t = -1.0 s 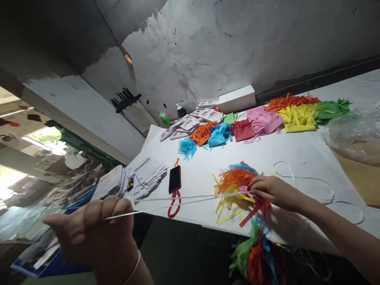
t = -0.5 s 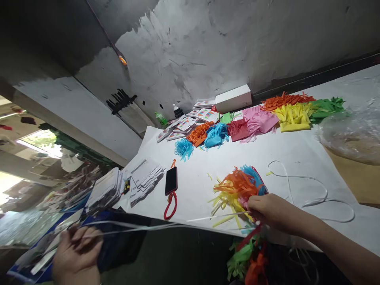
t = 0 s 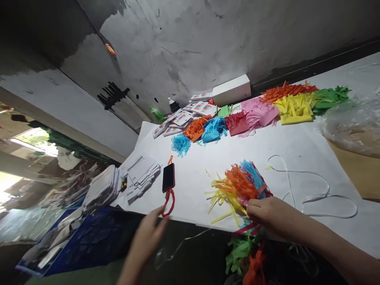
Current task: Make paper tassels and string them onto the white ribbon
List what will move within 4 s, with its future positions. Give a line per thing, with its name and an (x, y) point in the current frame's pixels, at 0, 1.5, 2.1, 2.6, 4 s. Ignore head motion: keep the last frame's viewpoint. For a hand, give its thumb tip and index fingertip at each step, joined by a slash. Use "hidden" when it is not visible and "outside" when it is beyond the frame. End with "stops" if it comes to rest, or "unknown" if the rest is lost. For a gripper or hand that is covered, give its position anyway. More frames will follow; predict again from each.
multicolored paper tassel garland on white ribbon: (243, 207) (266, 183) (262, 142) (263, 152) (264, 152)
right hand: (260, 218)/(252, 221) outside/(372, 133) (346, 91)/(337, 107) unknown

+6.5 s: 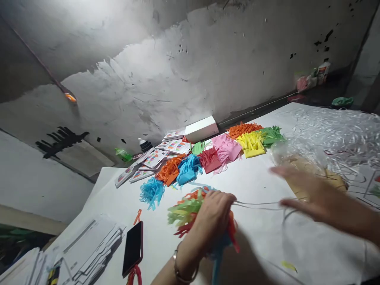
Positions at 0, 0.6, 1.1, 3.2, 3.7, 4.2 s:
multicolored paper tassel garland on white ribbon: (202, 218) (253, 248) (265, 259) outside (236, 251) (222, 251)
left hand: (229, 202)/(236, 205) (251, 246)/(252, 218) (279, 278)/(240, 225) unknown
right hand: (279, 201)/(272, 181) (264, 250)/(260, 236) outside/(252, 247) (274, 275)/(264, 260) outside (290, 270)/outside

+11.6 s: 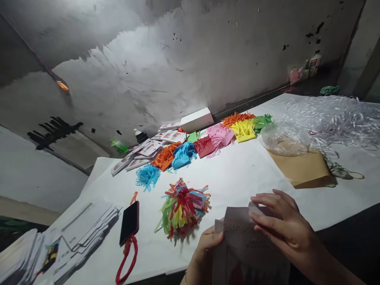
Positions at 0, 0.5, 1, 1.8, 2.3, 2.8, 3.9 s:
printed tassel bunting package: (249, 249) (241, 236) (249, 239) (243, 237) (270, 250) (212, 215) (234, 237)
left hand: (227, 231)/(235, 226) (220, 210)/(228, 214) (229, 218)/(239, 218) (223, 223)/(232, 221) (223, 230)/(232, 213) (180, 220)/(192, 195) (213, 214)/(221, 212)

